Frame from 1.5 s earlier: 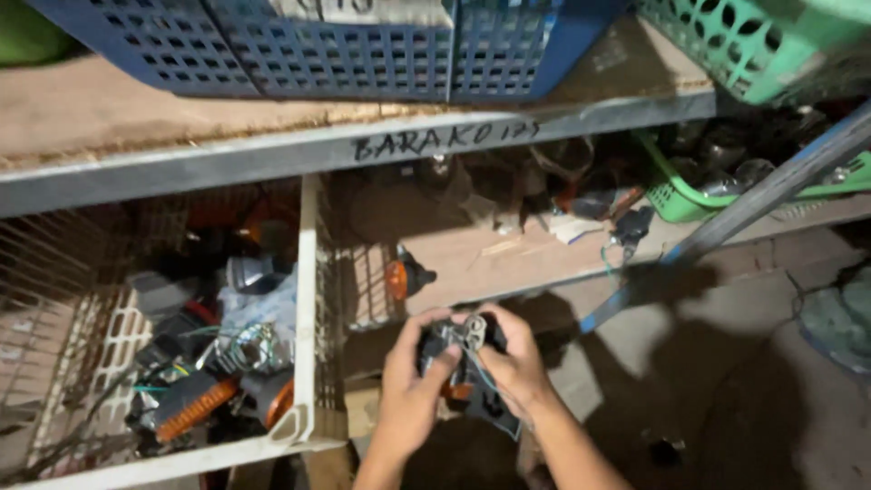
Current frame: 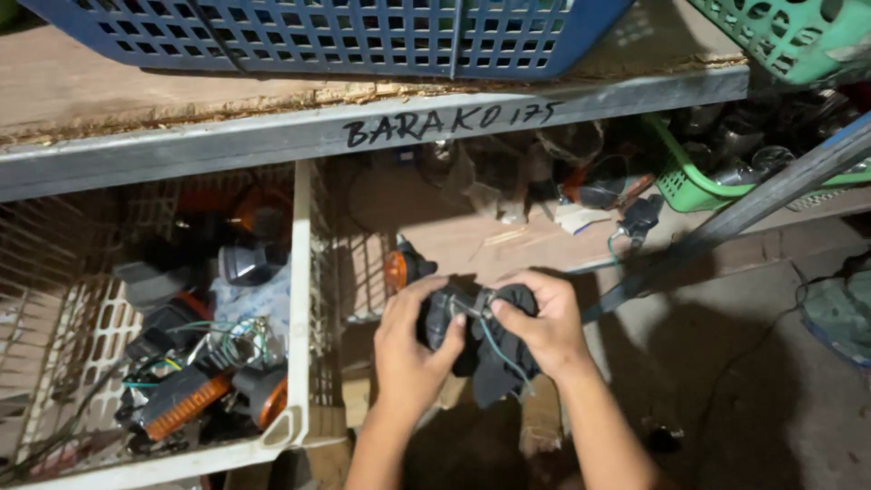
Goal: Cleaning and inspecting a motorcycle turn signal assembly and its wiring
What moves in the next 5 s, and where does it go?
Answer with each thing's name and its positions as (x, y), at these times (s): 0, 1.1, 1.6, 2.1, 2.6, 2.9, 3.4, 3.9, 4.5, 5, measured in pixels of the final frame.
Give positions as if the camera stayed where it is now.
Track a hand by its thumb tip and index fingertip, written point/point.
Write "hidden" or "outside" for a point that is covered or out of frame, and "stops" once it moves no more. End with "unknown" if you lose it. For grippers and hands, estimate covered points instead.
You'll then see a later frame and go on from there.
black turn signal with amber lens, metal mount and green wire: (449, 321) (446, 305) (445, 305) (425, 295) (438, 301) (448, 309) (446, 316) (449, 316) (438, 316) (442, 322)
dark gray cleaning cloth: (501, 358) (502, 358) (510, 342) (502, 343) (521, 368) (505, 355) (496, 377) (493, 357) (507, 360) (499, 389)
left hand: (458, 325)/(444, 284) (467, 319)/(427, 272) (487, 334)/(427, 271) (432, 318)/(400, 261) (410, 302)/(433, 264) (434, 314)/(437, 268) (438, 318)/(434, 270) (450, 323)/(436, 272) (443, 325)/(428, 279) (444, 323)/(436, 285)
right hand: (499, 311)/(493, 295) (513, 320)/(503, 313) (503, 299)/(490, 293) (513, 298)/(491, 314) (567, 315)/(546, 295) (487, 325)/(488, 307) (487, 336)/(483, 320) (489, 315)/(489, 310) (482, 339)/(477, 319) (488, 345)/(496, 344)

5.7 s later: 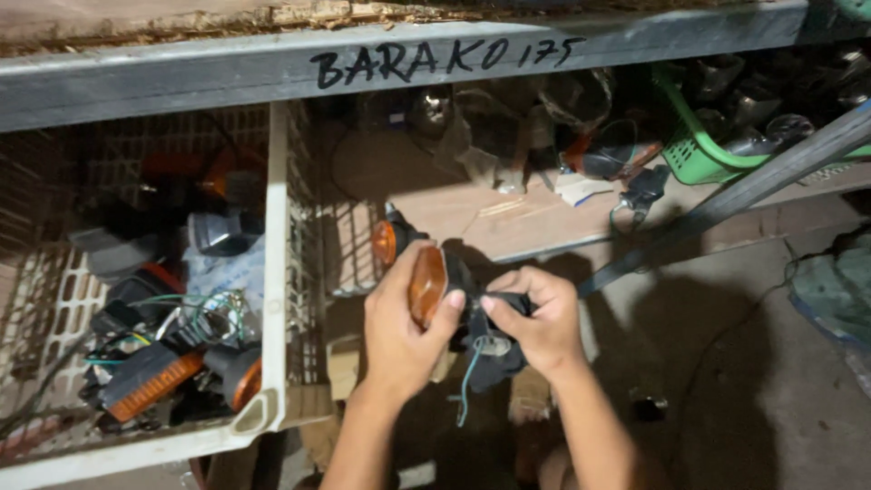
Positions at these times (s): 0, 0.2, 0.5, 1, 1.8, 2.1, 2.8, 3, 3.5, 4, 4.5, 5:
black turn signal with amber lens, metal mount and green wire: (444, 290) (446, 294) (434, 286) (436, 292) (444, 303) (450, 302) (451, 304) (453, 305) (451, 300) (462, 291) stops
dark gray cleaning cloth: (498, 348) (504, 352) (483, 366) (495, 344) (501, 366) (492, 363) (495, 372) (499, 369) (502, 355) (508, 344) (493, 347) (495, 341)
left hand: (462, 302)/(431, 242) (459, 311)/(432, 244) (409, 295)/(411, 238) (442, 302)/(422, 242) (435, 302)/(438, 268) (450, 302)/(441, 262) (449, 306)/(443, 270) (456, 307)/(442, 270) (424, 301)/(445, 260) (422, 274)/(472, 281) (435, 274)/(449, 266) (435, 279)/(440, 280)
right hand: (483, 306)/(497, 309) (481, 311)/(493, 297) (492, 313)/(495, 304) (472, 316)/(487, 310) (488, 330)/(504, 323) (496, 322)/(508, 317) (494, 328)/(513, 326) (496, 322)/(516, 319) (517, 310)/(523, 297) (519, 294)/(526, 293) (492, 298)/(509, 290) (519, 272)/(515, 273)

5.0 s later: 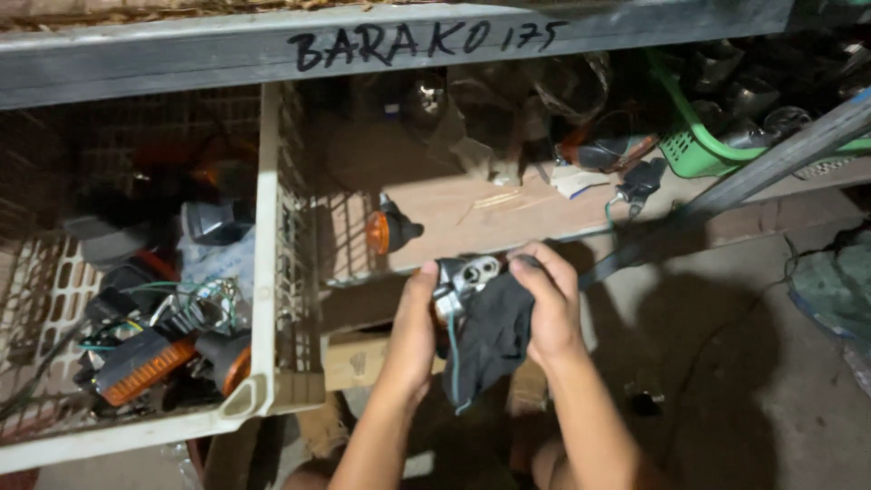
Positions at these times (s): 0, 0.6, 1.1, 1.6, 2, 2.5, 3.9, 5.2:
left hand: (429, 271)/(436, 272) (430, 258)/(435, 264) (433, 271)/(431, 274) (428, 269)/(436, 267) (444, 263)/(421, 264) (435, 262)/(414, 260) (431, 263)/(446, 262) (427, 275)/(434, 269)
right hand: (513, 264)/(510, 264) (474, 287)/(473, 267) (482, 280)/(493, 290) (479, 276)/(476, 257) (486, 273)/(493, 279) (480, 286)/(485, 280) (486, 262)/(492, 269) (486, 282)/(490, 262)

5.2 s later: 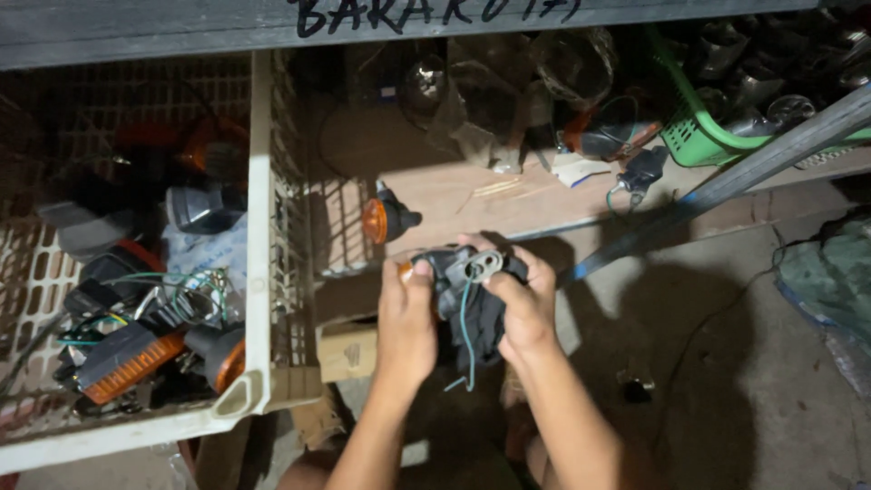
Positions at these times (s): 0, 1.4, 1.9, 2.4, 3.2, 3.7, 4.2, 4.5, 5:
black turn signal with amber lens, metal mount and green wire: (445, 275) (434, 266) (435, 262) (433, 250) (443, 261) (445, 261) (443, 265) (440, 267) (436, 270)
dark gray cleaning cloth: (482, 317) (482, 312) (469, 324) (466, 340) (469, 318) (472, 324) (478, 322) (475, 326) (473, 348)
left hand: (420, 270)/(427, 263) (408, 248)/(427, 253) (416, 245)/(397, 242) (427, 259)/(402, 239) (437, 267)/(416, 245) (442, 271)/(416, 249) (457, 278)/(426, 250) (461, 277)/(431, 240) (456, 278)/(425, 242)
right hand: (481, 277)/(484, 256) (499, 249)/(496, 246) (459, 288)/(467, 269) (453, 288)/(467, 270) (465, 287)/(461, 224) (476, 269)/(470, 233) (476, 273)/(486, 225) (476, 278)/(493, 238) (472, 290)/(476, 276)

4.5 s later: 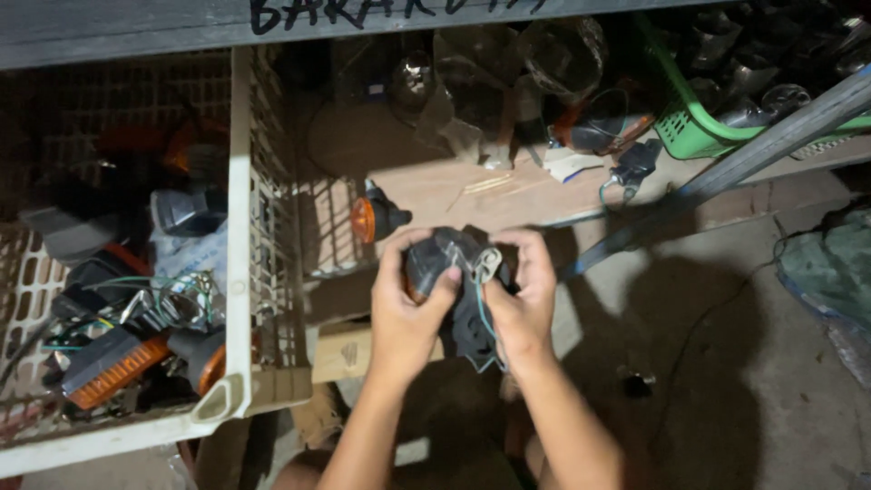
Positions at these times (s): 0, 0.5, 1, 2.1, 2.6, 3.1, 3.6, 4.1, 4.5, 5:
black turn signal with amber lens, metal mount and green wire: (440, 264) (436, 267) (438, 268) (436, 266) (434, 265) (436, 262) (446, 271) (449, 285) stops
dark gray cleaning cloth: (476, 323) (474, 344) (478, 336) (481, 338) (475, 331) (481, 322) (481, 330) (485, 323) stops
left hand: (461, 274)/(431, 237) (456, 275)/(424, 239) (458, 278)/(427, 245) (458, 278)/(422, 248) (452, 269)/(417, 243) (453, 268)/(423, 247) (458, 274)/(437, 257) (432, 265)/(438, 259) (431, 260)/(445, 271) (461, 283)/(456, 257)
right hand: (476, 274)/(493, 233) (472, 287)/(477, 273) (479, 275)/(481, 265) (469, 291)/(467, 270) (462, 287)/(464, 268) (474, 275)/(477, 263) (473, 284)/(480, 274) (488, 281)/(496, 264) (481, 281)/(506, 278) (484, 283)/(499, 270)

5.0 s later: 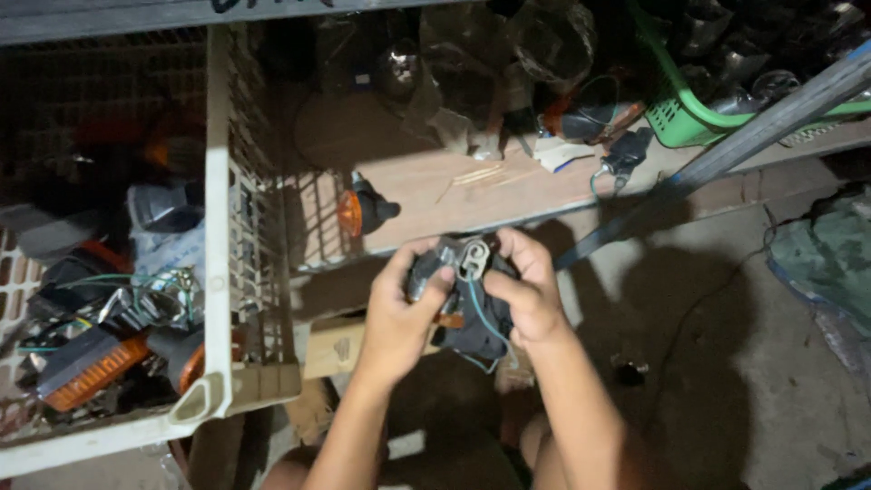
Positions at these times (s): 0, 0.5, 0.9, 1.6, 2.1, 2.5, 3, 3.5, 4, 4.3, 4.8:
black turn signal with amber lens, metal mount and green wire: (441, 274) (436, 271) (429, 269) (426, 269) (429, 271) (427, 269) (433, 271) (439, 285) (437, 284) (413, 261) (413, 245)
dark gray cleaning cloth: (479, 318) (468, 319) (458, 322) (460, 334) (466, 333) (464, 323) (469, 314) (478, 328) (477, 325) (463, 308) (453, 343)
left hand: (452, 276)/(447, 250) (448, 275)/(439, 247) (445, 274)/(431, 245) (444, 279)/(427, 247) (450, 277)/(436, 246) (445, 276)/(434, 249) (445, 273)/(437, 253) (449, 284)/(446, 259) (447, 286)/(444, 264) (410, 244)/(404, 232) (398, 249)/(362, 196)
right hand: (475, 277)/(491, 263) (470, 269)/(487, 262) (470, 273)/(482, 258) (465, 283)/(473, 246) (476, 280)/(479, 241) (467, 279)/(469, 251) (465, 272)/(469, 252) (476, 286)/(478, 265) (474, 289)/(470, 262) (455, 260)/(454, 234) (424, 302)/(416, 274)

